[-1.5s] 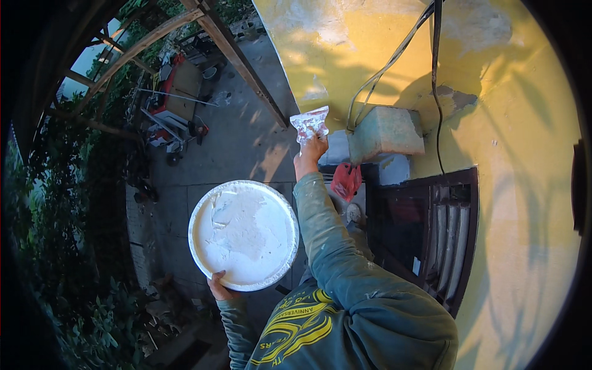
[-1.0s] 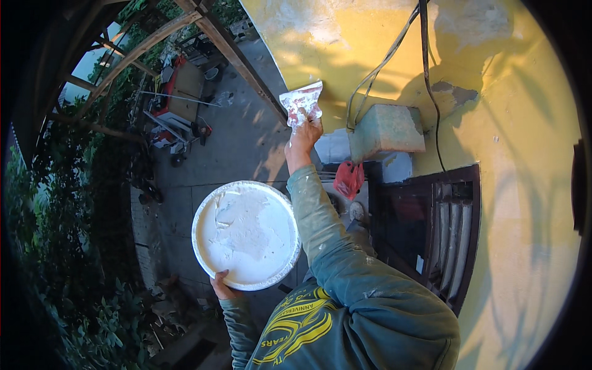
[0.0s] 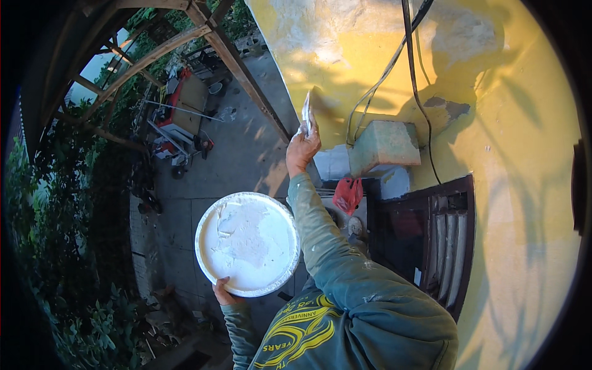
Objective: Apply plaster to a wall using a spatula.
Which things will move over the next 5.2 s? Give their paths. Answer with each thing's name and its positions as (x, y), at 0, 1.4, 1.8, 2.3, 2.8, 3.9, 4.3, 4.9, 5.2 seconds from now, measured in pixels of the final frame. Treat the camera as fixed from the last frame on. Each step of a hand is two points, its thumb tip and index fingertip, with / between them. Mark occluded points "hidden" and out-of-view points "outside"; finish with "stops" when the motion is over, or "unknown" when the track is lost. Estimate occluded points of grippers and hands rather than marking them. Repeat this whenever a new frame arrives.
round white bucket lid: (248, 244) (283, 221) (283, 226) (290, 228) (272, 247) (271, 240) (279, 246) (270, 259) (264, 259)
plaster-covered red spatula: (307, 115) (294, 180) (287, 203) (313, 213) (337, 132) (320, 6) (372, 70) (310, 101) (353, 122)
left hand: (225, 280)/(224, 268) (277, 255)/(276, 243) (277, 248)/(275, 237) (277, 246)/(278, 237) (251, 268)/(249, 261) (255, 263)/(256, 255) (260, 270)/(261, 264) (247, 285)/(246, 276) (243, 286)/(242, 277)
right hand: (308, 124)/(315, 109) (295, 183)/(296, 174) (289, 205)/(287, 197) (319, 208)/(311, 204) (344, 133)/(346, 125) (334, 10)/(332, 8) (373, 74)/(374, 62) (307, 118)/(317, 95) (347, 128)/(355, 119)

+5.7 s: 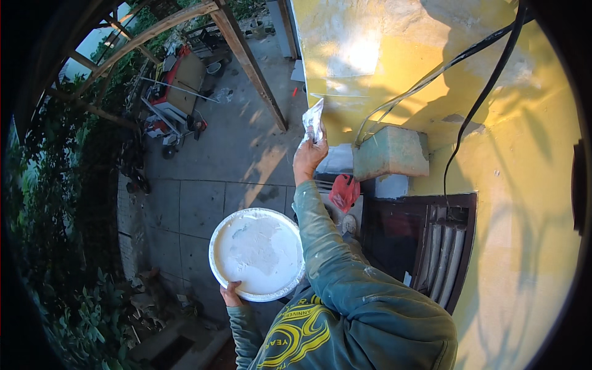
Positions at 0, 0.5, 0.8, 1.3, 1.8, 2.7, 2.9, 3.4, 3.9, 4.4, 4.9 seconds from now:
round white bucket lid: (257, 254) (257, 254) (258, 252) (257, 260) (259, 261) (259, 263) (257, 266) (261, 248) (268, 241) (269, 240) (262, 228)
plaster-covered red spatula: (314, 121) (331, 124) (352, 116) (325, 109) (324, 135) (334, 123) (297, 120) (334, 113) (383, 98) (401, 18) (395, 92)
left hand: (235, 284)/(234, 274) (236, 284)/(233, 273) (237, 282)/(235, 270) (235, 290)/(235, 281) (239, 291)/(238, 282) (240, 294)/(238, 284) (240, 295)/(238, 286) (242, 279)/(240, 267) (249, 271)/(248, 259) (249, 270)/(247, 255) (235, 264)/(233, 246)
right hand: (311, 129)/(316, 121) (333, 121)/(337, 116) (356, 118)/(357, 110) (319, 117)/(332, 100) (328, 132)/(329, 126) (327, 127)/(339, 116) (302, 126)/(309, 117) (344, 109)/(340, 101) (386, 93)/(385, 83) (411, 35)/(406, 22) (372, 97)/(397, 79)

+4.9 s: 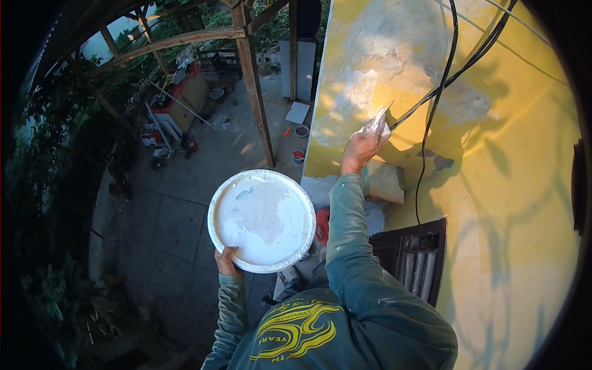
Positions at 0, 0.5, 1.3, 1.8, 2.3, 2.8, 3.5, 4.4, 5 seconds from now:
round white bucket lid: (262, 221) (254, 214) (252, 216) (255, 216) (257, 217) (257, 213) (265, 221) (333, 220) (342, 224)
plaster-covered red spatula: (378, 123) (356, 134) (341, 109) (330, 86) (320, 93) (306, 102) (324, 185) (370, 219) (370, 199)
left hand: (233, 249)/(232, 235) (228, 241)/(226, 227) (225, 244)/(224, 232) (228, 246)/(227, 232) (231, 246)/(230, 233) (231, 243)/(231, 230) (238, 244)/(240, 233) (303, 237)/(305, 228) (318, 247)/(320, 240)
right hand: (363, 126)/(381, 114) (342, 138)/(360, 127) (344, 123)/(353, 117) (341, 101)/(356, 87) (321, 106)/(327, 83) (314, 116)/(313, 96) (333, 196)/(331, 185) (373, 226)/(373, 213) (372, 205)/(375, 197)

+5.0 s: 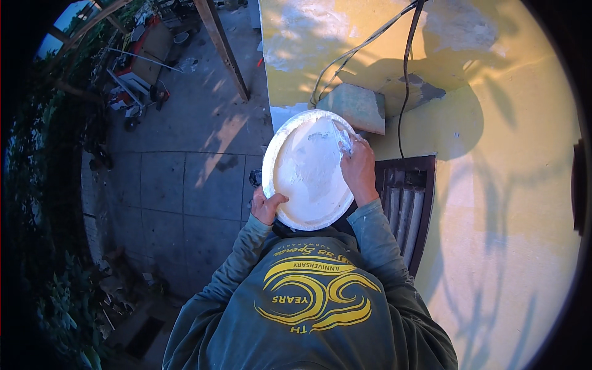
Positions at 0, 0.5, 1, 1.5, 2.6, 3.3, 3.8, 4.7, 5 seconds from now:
round white bucket lid: (310, 170) (308, 176) (297, 173) (314, 177) (341, 169) (342, 165) (339, 166) (345, 167) (345, 168)
plaster-covered red spatula: (343, 139) (324, 158) (441, 167) (465, 126) (460, 134) (418, 151) (386, 132) (456, 175) (464, 132)
left hand: (283, 200)/(286, 191) (290, 194)/(290, 184) (270, 194)/(272, 189) (286, 196)/(291, 187) (320, 184)/(324, 177) (323, 181)/(325, 171) (322, 183)/(323, 171) (322, 175)/(325, 167) (323, 176)/(326, 168)
right hand: (346, 147)/(349, 136) (334, 157)/(331, 147) (448, 164)/(445, 154) (469, 124)/(469, 126) (463, 132)/(464, 136) (425, 151)/(421, 142) (383, 138)/(384, 127) (466, 170)/(461, 158) (476, 126)/(473, 121)

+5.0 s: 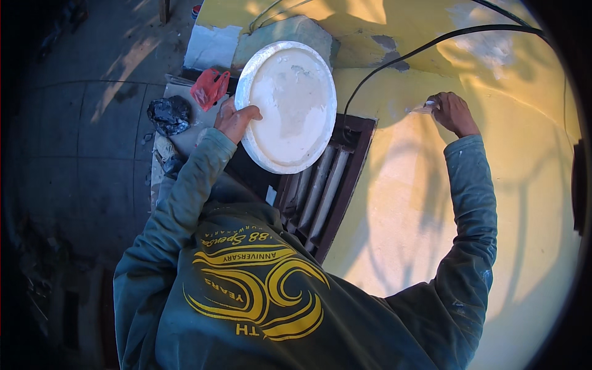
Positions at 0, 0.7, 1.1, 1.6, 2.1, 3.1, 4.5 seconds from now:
plaster-covered red spatula: (424, 107) (423, 112) (408, 109) (401, 92) (415, 124) (424, 119) hidden
left hand: (255, 114)/(258, 104) (257, 116)/(259, 105) (256, 117)/(259, 106) (256, 118)/(257, 108) (256, 117)/(258, 107) (255, 117)/(258, 107) (243, 119)/(247, 105)
right hand: (440, 107)/(437, 102) (429, 112)/(428, 115) (412, 111)/(411, 110) (405, 91)/(404, 91) (421, 119)/(419, 116) (423, 121)/(416, 113) (354, 168)/(354, 169)

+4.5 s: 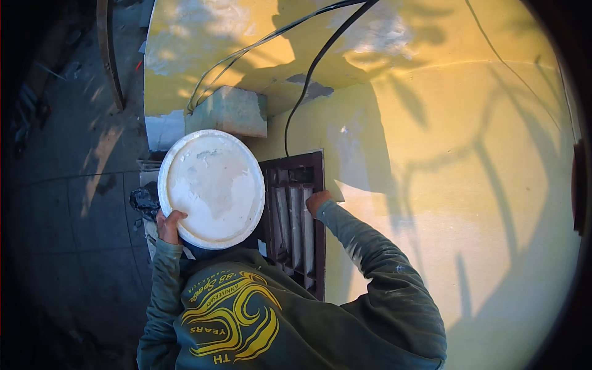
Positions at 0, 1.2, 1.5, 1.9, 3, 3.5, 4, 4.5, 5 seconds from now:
round white bucket lid: (212, 189) (194, 159) (140, 187) (145, 205) (134, 215) (134, 217) (136, 217) (145, 209) (151, 198)
plaster-covered red spatula: hidden (287, 193) (283, 199) (233, 187) (165, 230) (168, 236) (169, 235) (174, 220) (175, 215)
small gray scraper: hidden hidden hidden hidden (195, 205) (183, 188) (188, 191) (193, 195) (138, 162)
left hand: (181, 213)/(182, 197) (171, 208)/(166, 188) (142, 225)/(133, 215) (153, 240)/(144, 232) (153, 249)/(143, 244) (153, 250)/(143, 248) (154, 249)/(143, 247) (156, 243)/(148, 237) (155, 230)/(148, 224)
right hand: (313, 202)/(314, 201) (290, 195)/(291, 187) (288, 200)/(285, 195) (243, 181)/(235, 179) (195, 206)/(191, 204) (183, 192)/(184, 188) (182, 193)/(182, 190) (191, 192)/(189, 190) (139, 163)/(137, 162)

